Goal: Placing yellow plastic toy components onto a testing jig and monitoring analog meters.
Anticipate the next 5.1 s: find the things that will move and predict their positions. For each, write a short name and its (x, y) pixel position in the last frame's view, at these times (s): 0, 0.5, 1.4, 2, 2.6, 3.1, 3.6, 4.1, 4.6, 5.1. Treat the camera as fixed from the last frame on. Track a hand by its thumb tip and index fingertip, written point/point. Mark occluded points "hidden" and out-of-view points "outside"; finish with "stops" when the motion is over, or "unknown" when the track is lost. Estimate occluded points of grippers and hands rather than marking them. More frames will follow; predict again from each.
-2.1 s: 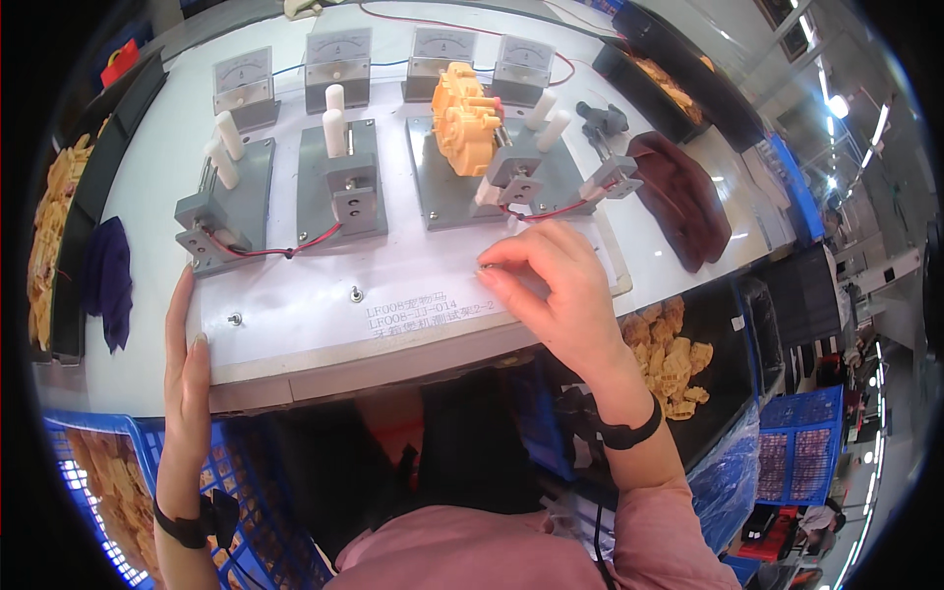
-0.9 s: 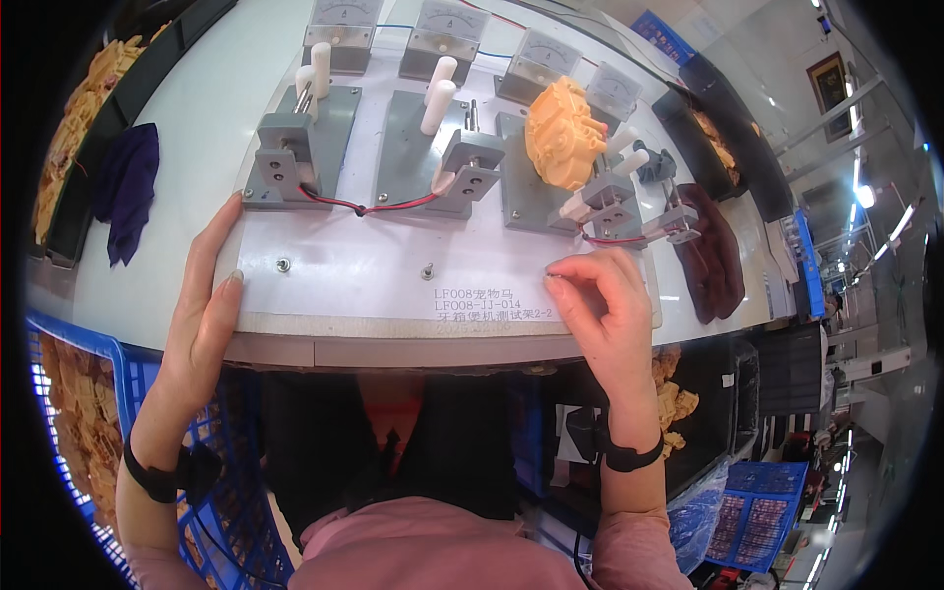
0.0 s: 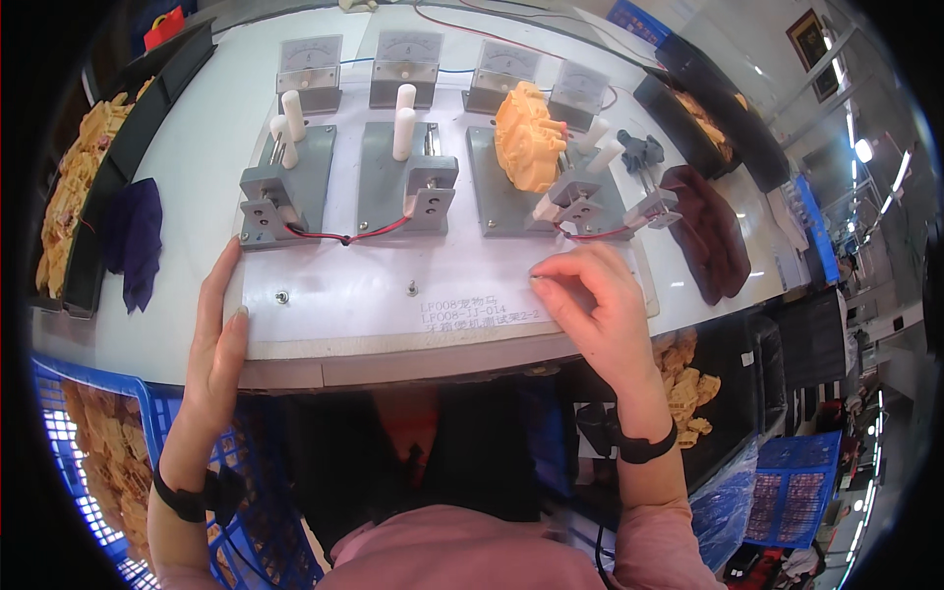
yellow plastic toy gearbox: (528, 137) (528, 137) (521, 158) (648, 347) hidden hidden hidden hidden hidden hidden
yellow plastic toy gearbox: hidden hidden hidden hidden hidden hidden hidden hidden (175, 419) (84, 364)
left hand: (237, 320)/(233, 248) (236, 320)/(232, 249) (495, 154)/(563, 134) (645, 389)/(719, 326) (90, 400)/(84, 382) (152, 404)/(142, 386) (132, 435)/(122, 417) (165, 430)/(158, 417) (189, 427)/(164, 402) unknown
right hand: (543, 283)/(549, 275) (540, 275)/(549, 274) (545, 242)/(568, 208) (612, 368)/(692, 296) (679, 345)/(680, 347) (712, 355)/(714, 348) (696, 228)/(685, 204) (685, 272)/(670, 251) (645, 289)/(629, 276) (429, 274)/(425, 233)

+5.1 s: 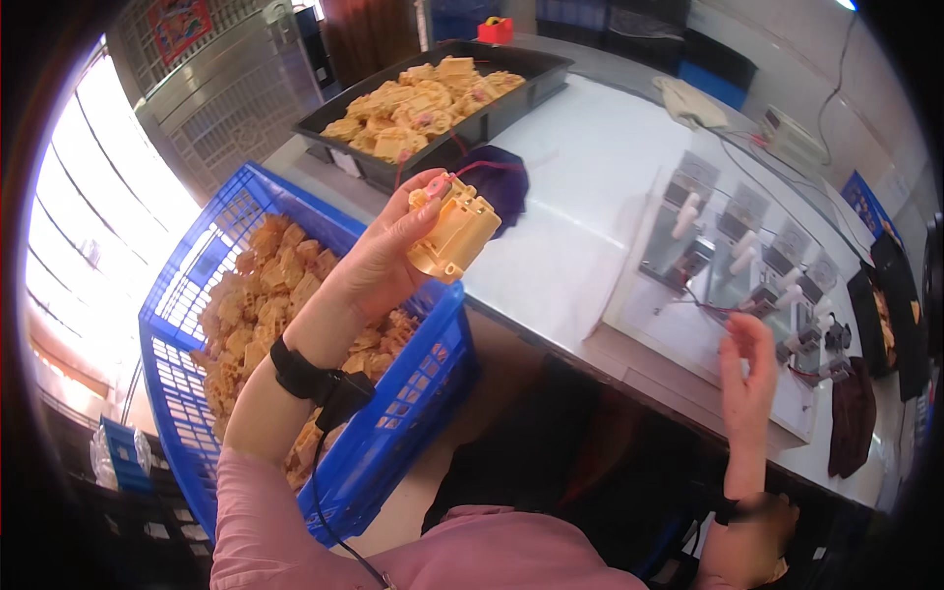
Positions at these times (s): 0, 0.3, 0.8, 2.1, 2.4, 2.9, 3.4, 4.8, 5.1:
yellow plastic toy gearbox: (453, 229) (605, 223) (599, 204) (697, 201) (694, 211) stops
yellow plastic toy gearbox: hidden hidden hidden hidden hidden hidden hidden (737, 302) (683, 275)
left hand: (427, 202)/(444, 176) (583, 179)/(596, 184) (585, 181)/(591, 192) (696, 187)/(694, 174) (689, 213)/(696, 204) (354, 238)/(363, 231) (370, 372)/(364, 353) (725, 326)/(714, 285) (676, 226)/(702, 239)
right hand: (725, 346)/(735, 322) (679, 314)/(702, 274) (672, 299)/(697, 266) (662, 313)/(684, 270) (670, 304)/(690, 271) (662, 312)/(670, 312) (679, 309)/(683, 307) (748, 353)/(764, 314) (720, 359)/(757, 322)

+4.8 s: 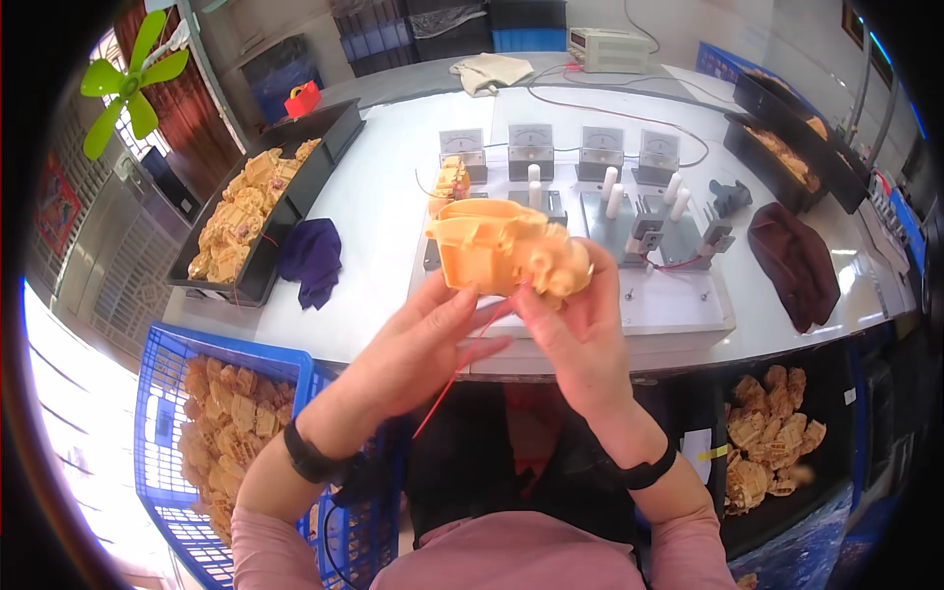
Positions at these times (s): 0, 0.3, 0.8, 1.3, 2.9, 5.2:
yellow plastic toy gearbox: (506, 252) (433, 261) (421, 255) (507, 152) (534, 184) (534, 184)
left hand: (478, 290)/(486, 248) (391, 228)/(444, 216) (399, 208)/(443, 216) (499, 109)/(498, 106) (498, 179)/(490, 142) (466, 176)/(503, 161)
right hand: (522, 302)/(544, 246) (519, 316)/(542, 259) (548, 271)/(564, 223) (544, 285)/(552, 249) (565, 266)/(580, 235) (633, 260)/(647, 230)

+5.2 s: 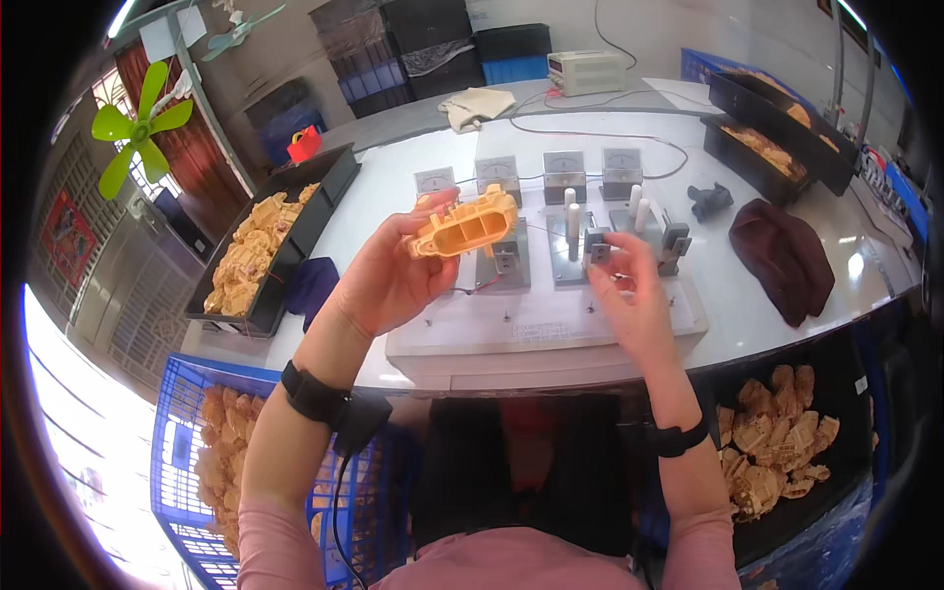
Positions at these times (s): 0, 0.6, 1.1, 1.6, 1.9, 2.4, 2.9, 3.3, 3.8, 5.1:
yellow plastic toy gearbox: (466, 226) (534, 163) (563, 154) (575, 198) (573, 215) stops
left hand: (421, 214)/(457, 197) (522, 143)/(519, 134) (578, 169)/(563, 127) (578, 198)/(585, 175) (556, 216)/(573, 177) (338, 329)/(353, 327) (391, 364)/(398, 339) (391, 365)/(396, 330) (390, 370)/(397, 331) unknown
right hand: (593, 274)/(607, 244) (592, 286)/(601, 262) (594, 287)/(602, 263) (593, 286)/(603, 261) (597, 275)/(610, 253) (610, 273)/(617, 301) (619, 275)/(627, 311) (629, 272)/(632, 311) unknown

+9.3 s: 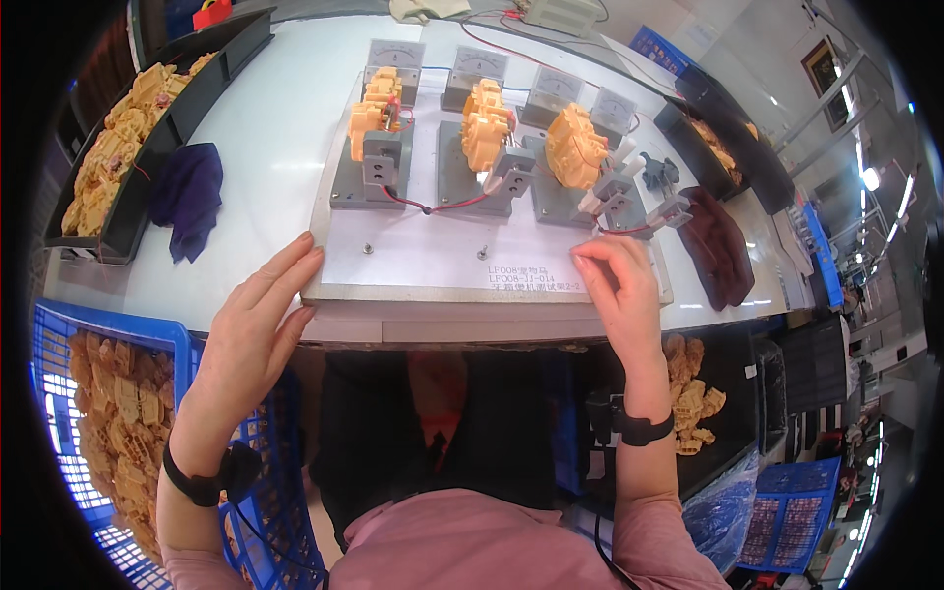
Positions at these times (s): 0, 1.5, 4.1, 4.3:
right hand: (583, 262)/(584, 254) (486, 259)/(493, 254) stops

